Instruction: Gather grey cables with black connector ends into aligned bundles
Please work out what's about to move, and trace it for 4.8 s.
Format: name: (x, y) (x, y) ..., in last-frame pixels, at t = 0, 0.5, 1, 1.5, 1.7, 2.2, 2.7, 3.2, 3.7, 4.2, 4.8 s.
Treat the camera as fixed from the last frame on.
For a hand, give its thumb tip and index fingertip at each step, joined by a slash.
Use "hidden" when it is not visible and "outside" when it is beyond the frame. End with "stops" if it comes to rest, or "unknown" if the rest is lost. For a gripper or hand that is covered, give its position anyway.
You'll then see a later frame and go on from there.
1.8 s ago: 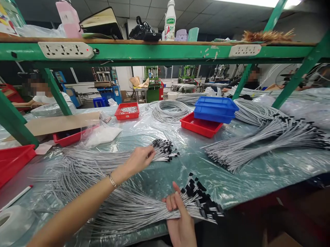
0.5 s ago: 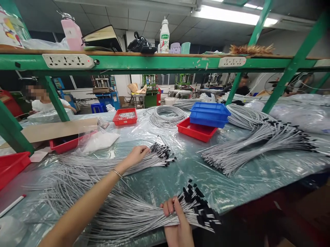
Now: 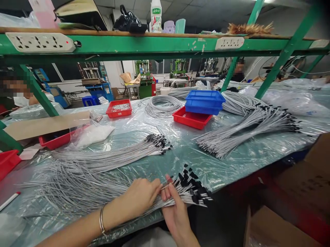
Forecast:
bundle of grey cables with black connectors: (103, 196) (129, 210) (131, 197) stops
left hand: (159, 184)/(155, 190) (153, 183)/(143, 187) (141, 141)/(141, 142) (146, 144)/(143, 147) (158, 166)/(155, 170) (148, 151)/(146, 152) (143, 142)/(141, 143) (138, 141)/(137, 143) (142, 145)/(141, 146) (144, 144)/(140, 149) (143, 137)/(144, 140)
right hand: (171, 185)/(167, 179) (173, 186)/(169, 189) (171, 190)/(166, 184) unknown

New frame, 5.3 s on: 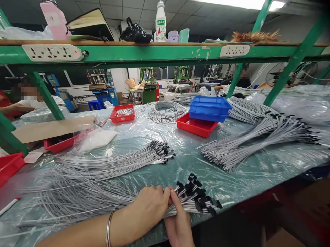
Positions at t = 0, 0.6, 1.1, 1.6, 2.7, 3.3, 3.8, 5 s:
bundle of grey cables with black connectors: (113, 202) (134, 207) (132, 208) (128, 217) (133, 215) (133, 207) (130, 205) (134, 206)
left hand: (161, 199)/(166, 195) (151, 151)/(148, 154) (155, 154)/(152, 158) (167, 183)/(160, 184) (159, 178)/(160, 176) (157, 156)/(155, 156) (162, 156)/(158, 160) (156, 145)/(153, 147)
right hand: (173, 191)/(170, 189) (174, 189)/(170, 186) (174, 190)/(171, 186) (175, 191)/(171, 187) (173, 190)/(171, 182) (174, 190)/(172, 187) (171, 185)/(170, 180) (173, 187)/(171, 183)

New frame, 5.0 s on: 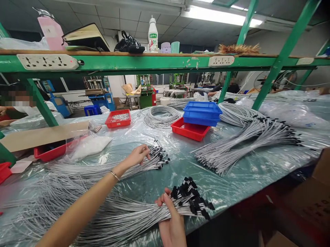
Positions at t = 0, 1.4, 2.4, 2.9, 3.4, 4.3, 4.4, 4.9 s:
bundle of grey cables with black connectors: (126, 215) (128, 215) (127, 214) (123, 225) (127, 214) (106, 205) (106, 204) (127, 217)
left hand: (151, 150)/(148, 153) (151, 155)/(149, 157) (148, 155)/(146, 157) (150, 197)/(145, 204) (153, 160)/(152, 162) (160, 195)/(159, 200) (162, 201)/(161, 209) (155, 159)/(153, 161)
right hand: (166, 194)/(165, 189) (168, 194)/(166, 194) (169, 194)/(166, 193) (169, 193)/(166, 185) (170, 194)/(167, 192) (169, 197)/(166, 191) (169, 198)/(166, 194) (171, 195)/(169, 197)

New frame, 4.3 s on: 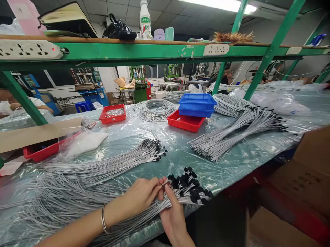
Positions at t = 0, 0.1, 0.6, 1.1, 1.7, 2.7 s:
bundle of grey cables with black connectors: (106, 199) (106, 198) (128, 208) (126, 213) (128, 209) (106, 204)
left hand: (159, 184)/(158, 190) (161, 190)/(160, 197) (153, 152)/(150, 154) (160, 170)/(157, 175) (153, 152)/(150, 155) (162, 195)/(160, 197)

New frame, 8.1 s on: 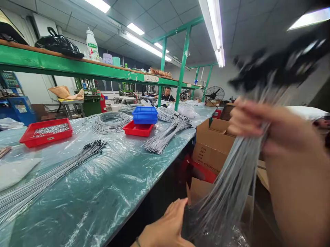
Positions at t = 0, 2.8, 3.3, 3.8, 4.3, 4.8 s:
bundle of grey cables with black connectors: (240, 165) hidden (64, 201) (83, 187) (47, 206) (30, 212)

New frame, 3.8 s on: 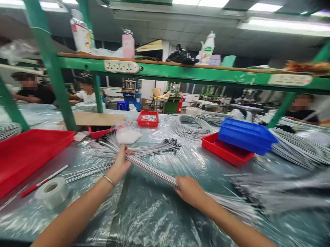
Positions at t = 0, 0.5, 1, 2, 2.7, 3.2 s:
bundle of grey cables with black connectors: (160, 174) (141, 171) (134, 167) (159, 159) (150, 166) (149, 166)
roll of clear tape: (53, 192) (53, 192) (53, 192) (145, 200) (143, 187) (143, 187)
left hand: (125, 143)/(125, 149) (117, 143)/(118, 152) (108, 152)/(113, 155) (140, 219)/(142, 199) (136, 158)/(136, 161) (142, 171)/(140, 159)
right hand: (176, 187)/(176, 184) (151, 180)/(150, 177) (145, 170)/(147, 172) (154, 166)/(161, 166) (152, 174)/(157, 174) (151, 173)/(155, 172)

